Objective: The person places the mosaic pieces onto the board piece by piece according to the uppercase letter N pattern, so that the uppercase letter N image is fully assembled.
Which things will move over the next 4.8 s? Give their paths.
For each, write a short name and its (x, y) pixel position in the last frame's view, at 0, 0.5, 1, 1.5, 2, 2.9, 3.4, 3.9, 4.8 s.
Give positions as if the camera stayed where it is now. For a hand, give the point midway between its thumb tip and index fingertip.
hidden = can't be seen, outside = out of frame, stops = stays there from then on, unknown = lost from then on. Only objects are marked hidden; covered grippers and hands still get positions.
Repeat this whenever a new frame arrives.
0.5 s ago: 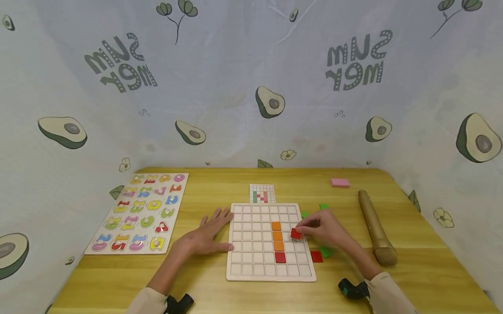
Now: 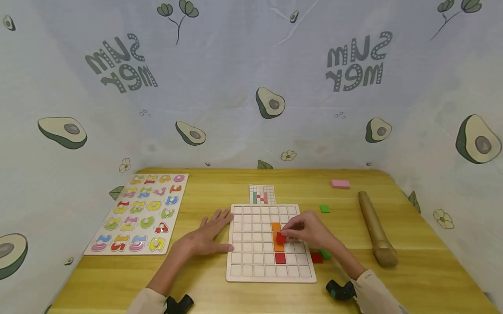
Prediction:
red square tile: (281, 238) (273, 245) (268, 246) stops
red square tile: (317, 258) (317, 258) (317, 258) (317, 258) (317, 258) (317, 258) (317, 258) (316, 256) (310, 234)
right hand: (292, 235) (282, 243) (276, 247) (276, 249) (277, 248) (295, 238) (322, 245) (330, 252) (322, 233)

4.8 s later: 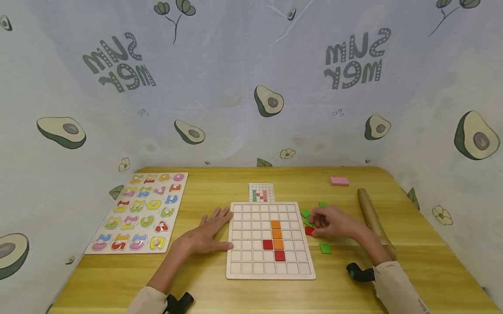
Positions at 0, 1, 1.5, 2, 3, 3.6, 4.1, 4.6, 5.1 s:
red square tile: (310, 231) (309, 225) (309, 221) (298, 221) (262, 231) (257, 233) stops
right hand: (321, 231) (319, 228) (320, 223) (308, 220) (273, 231) (267, 234) stops

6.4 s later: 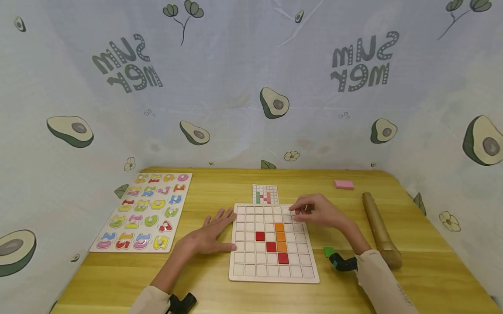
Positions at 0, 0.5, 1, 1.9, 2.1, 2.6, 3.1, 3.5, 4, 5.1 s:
green square tile: (328, 208) (328, 208) (328, 208) (326, 211) (326, 210) (326, 210) (322, 208) (310, 208) (291, 214) (253, 225)
right hand: (302, 217) (329, 209) (337, 210) (337, 214) (338, 215) (337, 215) (332, 209) (322, 207) (302, 212) (261, 223)

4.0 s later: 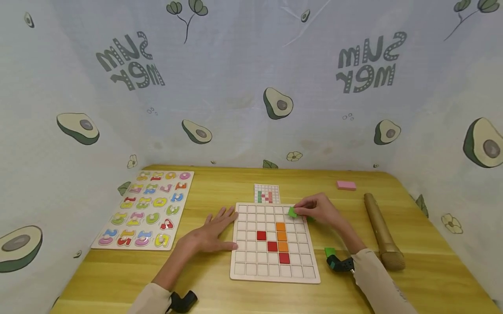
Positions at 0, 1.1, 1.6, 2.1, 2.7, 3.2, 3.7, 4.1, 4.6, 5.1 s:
green square tile: (293, 213) (255, 223) (252, 225) stops
right hand: (304, 211) (263, 221) (260, 223) (260, 227) (261, 228) (261, 227) (267, 220) (280, 213) (298, 205) (314, 206)

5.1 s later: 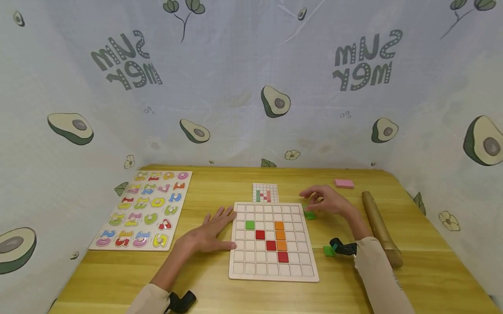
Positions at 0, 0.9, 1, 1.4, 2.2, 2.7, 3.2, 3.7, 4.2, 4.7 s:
green square tile: (306, 207) (307, 208) (306, 208) (307, 207) (307, 207) (306, 206) (305, 205) (297, 206) (283, 209) (268, 216)
right hand: (313, 204) (317, 209) (317, 210) (318, 209) (318, 207) (316, 204) (316, 203) (308, 204) (293, 207) (280, 214)

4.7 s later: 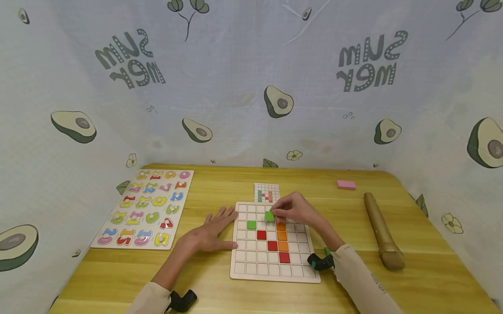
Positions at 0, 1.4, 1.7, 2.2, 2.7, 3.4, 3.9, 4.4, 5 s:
green square tile: (270, 216) (251, 235) stops
right hand: (281, 215) (262, 235) (262, 238) (261, 238) (267, 233) (303, 221) (317, 216) stops

